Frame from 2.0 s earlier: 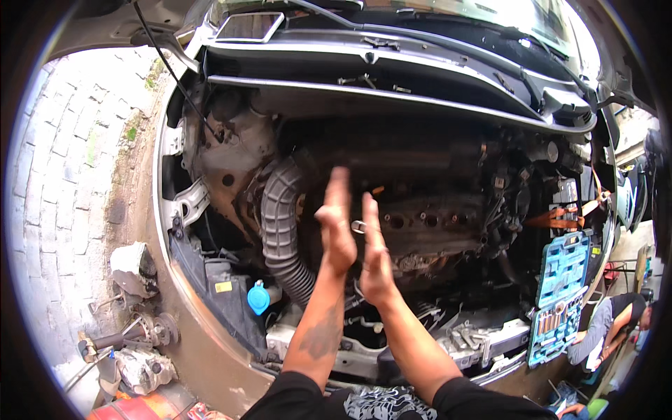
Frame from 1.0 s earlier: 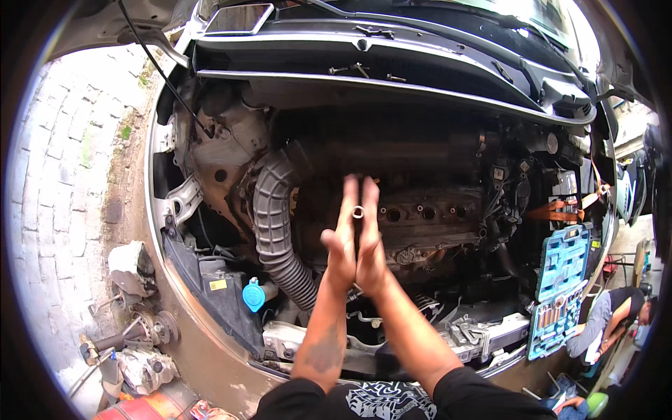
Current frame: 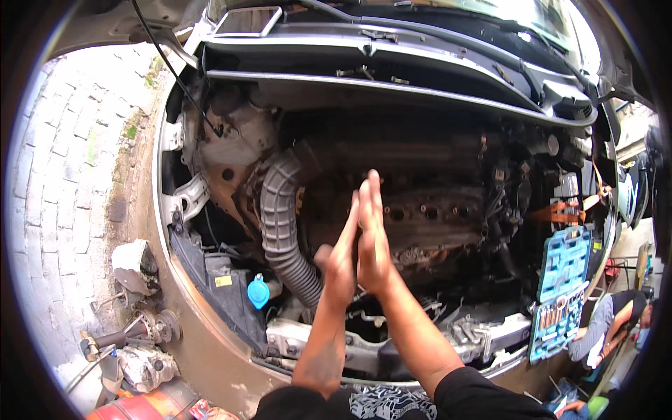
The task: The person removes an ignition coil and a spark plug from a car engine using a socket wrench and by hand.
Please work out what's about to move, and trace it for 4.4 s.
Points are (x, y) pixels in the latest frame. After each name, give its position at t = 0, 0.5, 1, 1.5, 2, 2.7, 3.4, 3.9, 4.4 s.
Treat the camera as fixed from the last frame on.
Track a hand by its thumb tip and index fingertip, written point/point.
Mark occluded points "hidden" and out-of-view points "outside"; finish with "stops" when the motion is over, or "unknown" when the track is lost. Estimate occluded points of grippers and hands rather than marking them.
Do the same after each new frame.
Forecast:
chrome spark plug socket with extension: (355, 215) (355, 215) (377, 222) (359, 217) (370, 221) (366, 220) (366, 220) (366, 220) (354, 182)
left hand: (301, 260)/(348, 207) (290, 265)/(352, 230) (312, 270)/(367, 237) (276, 234)/(317, 194) (317, 274)/(365, 224) (302, 285)/(370, 261) (314, 292)/(369, 252) (298, 338)/(328, 334) (274, 376)/(292, 371)
right hand: (384, 231)/(378, 175) (419, 207)/(393, 160) (399, 208)/(388, 159) (405, 231)/(387, 171) (400, 194)/(381, 151) (411, 166)/(394, 128) (419, 184)/(400, 149) (374, 213)/(375, 179) (346, 207)/(356, 191)

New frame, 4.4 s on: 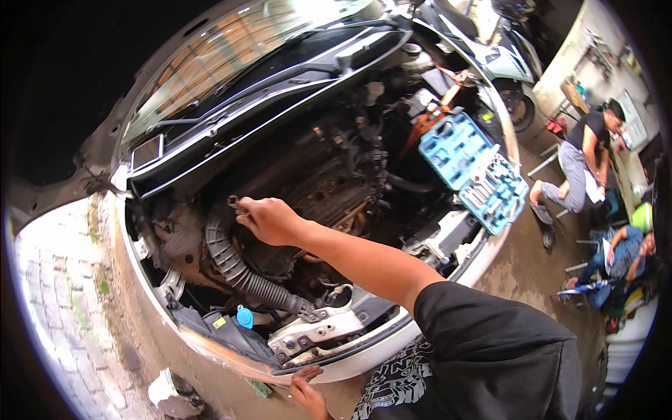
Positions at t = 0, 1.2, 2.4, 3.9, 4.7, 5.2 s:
chrome spark plug socket with extension: (235, 203) (475, 180) stops
black ignition coil: hidden hidden hidden (332, 157) (342, 184) (350, 186)
left hand: (294, 376)/(309, 369) (337, 370)/(339, 370) (334, 199)/(326, 184) (335, 145)/(331, 153) (350, 189)/(329, 169) (357, 195)/(336, 176)
right hand: (244, 219)/(245, 209) (491, 194)/(480, 191) (431, 192)/(429, 181) (370, 165)/(373, 144) (353, 175)/(347, 179) (344, 172)/(342, 178)

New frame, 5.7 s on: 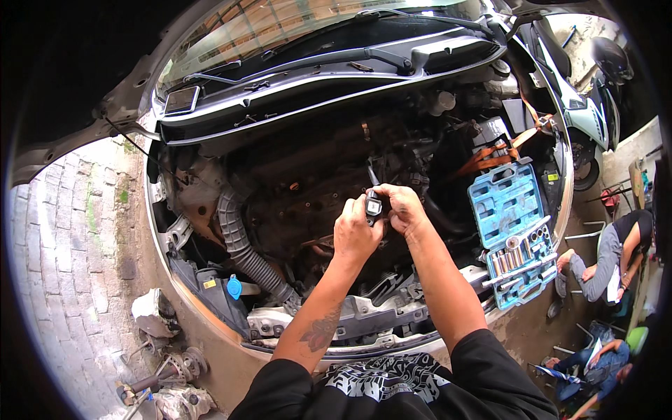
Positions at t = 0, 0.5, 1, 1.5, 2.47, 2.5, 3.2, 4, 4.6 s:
black ignition coil: (373, 207) (383, 231) (331, 250) (323, 265) (304, 260) (302, 250) (297, 208) (305, 200) (295, 199)
black wiring connector: (376, 184) (392, 194) (382, 175) (399, 117) hidden hidden hidden hidden hidden
left hand: (375, 217)/(366, 197) (386, 238)/(374, 218) (336, 263)/(323, 250) (328, 277)/(315, 263) (303, 286)/(288, 271) (297, 288)/(282, 277) (293, 300)/(290, 308) stops
right hand: (376, 188)/(372, 191) (385, 184)/(385, 185) (377, 184)/(382, 179) (408, 120)/(399, 120) (313, 263)/(301, 246) (308, 254)/(301, 235) (304, 215)/(295, 201) (308, 211)/(307, 199) (301, 202)/(307, 183)

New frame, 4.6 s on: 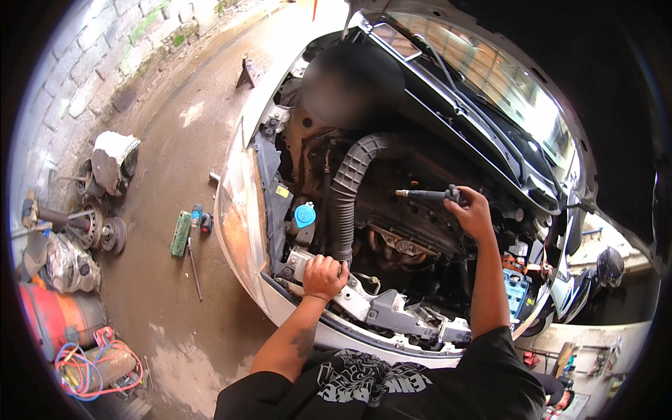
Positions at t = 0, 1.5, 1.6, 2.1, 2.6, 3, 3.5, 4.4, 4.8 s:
black ignition coil: (437, 196) (408, 370) (410, 372) (419, 376) (431, 349) (437, 338) (432, 337) stops
spark plug: (402, 193) (442, 344) (444, 345) (445, 346) (376, 321) (385, 334) (401, 354) (286, 275) (292, 274)
left hand: (345, 264)/(335, 270) (452, 386)/(456, 368) (455, 387)/(459, 367) (453, 379)/(459, 358) (355, 321)/(393, 309) (367, 334)/(402, 323) (398, 368)/(409, 342) (290, 283)/(283, 272) (296, 281)/(298, 272)
right hand: (447, 203)/(451, 194) (423, 378)/(385, 378) (425, 382)/(386, 382) (436, 395)/(398, 386) (438, 364)/(431, 362) (447, 352)/(438, 358) (439, 351)/(432, 351) stops

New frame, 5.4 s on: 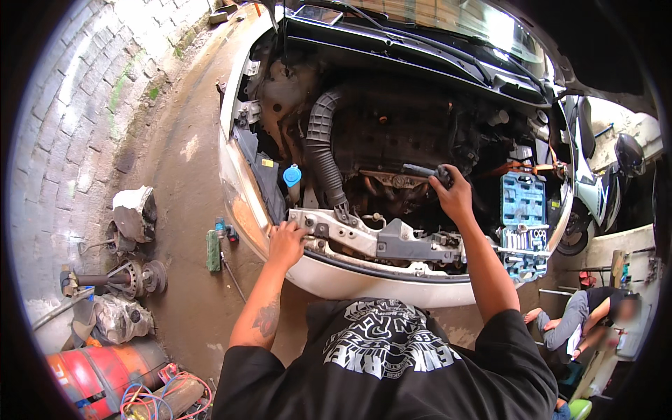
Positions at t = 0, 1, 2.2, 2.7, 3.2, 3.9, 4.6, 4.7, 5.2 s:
black ignition coil: (430, 172) (401, 140) (420, 125) (398, 196) (387, 205) (422, 218) (445, 157) (442, 156) (423, 139)
spark plug: hidden hidden (392, 133) (368, 161) (354, 148) (297, 235) (303, 239) (302, 239) hidden
left hand: (304, 241)/(306, 232) (306, 247)/(307, 236) (317, 233)/(312, 223) (371, 164)/(376, 156) (354, 153)/(365, 150) (293, 243)/(293, 234) (295, 249)/(297, 240) (296, 251)/(296, 236) (314, 224)/(305, 203)
right hand: (433, 178)/(442, 169) (400, 148)/(402, 134) (423, 129)/(430, 120) (423, 200)/(404, 204) (410, 222)/(389, 225) (436, 229)/(429, 234) (438, 159)/(450, 155) (435, 159)/(446, 153) (424, 151)/(426, 144)

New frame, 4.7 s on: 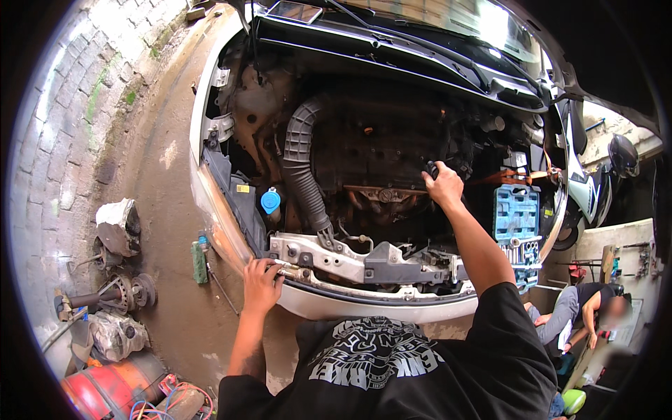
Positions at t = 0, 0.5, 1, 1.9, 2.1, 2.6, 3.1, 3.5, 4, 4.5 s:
black ignition coil: (432, 169) (410, 149) (412, 155) (367, 260) (369, 260) (456, 174) (445, 153) (440, 155) (433, 155) (434, 156)
spark plug: hidden hidden hidden (322, 231) (290, 236) (278, 251) (284, 271) stops
left hand: (280, 278)/(279, 264) (297, 255)/(286, 234) (296, 253)/(287, 235) (332, 240)/(337, 222) (287, 232)/(298, 219) (276, 261)/(273, 250) (279, 279)/(283, 269) stops
right hand: (425, 173)/(436, 165) (412, 162)/(415, 154) (406, 165)/(413, 156) (398, 265)/(374, 263) (400, 265)/(379, 264) (448, 178)/(459, 169) (442, 166)/(441, 151) (439, 157)/(441, 154) (436, 157)/(435, 156) (440, 165)/(430, 151)

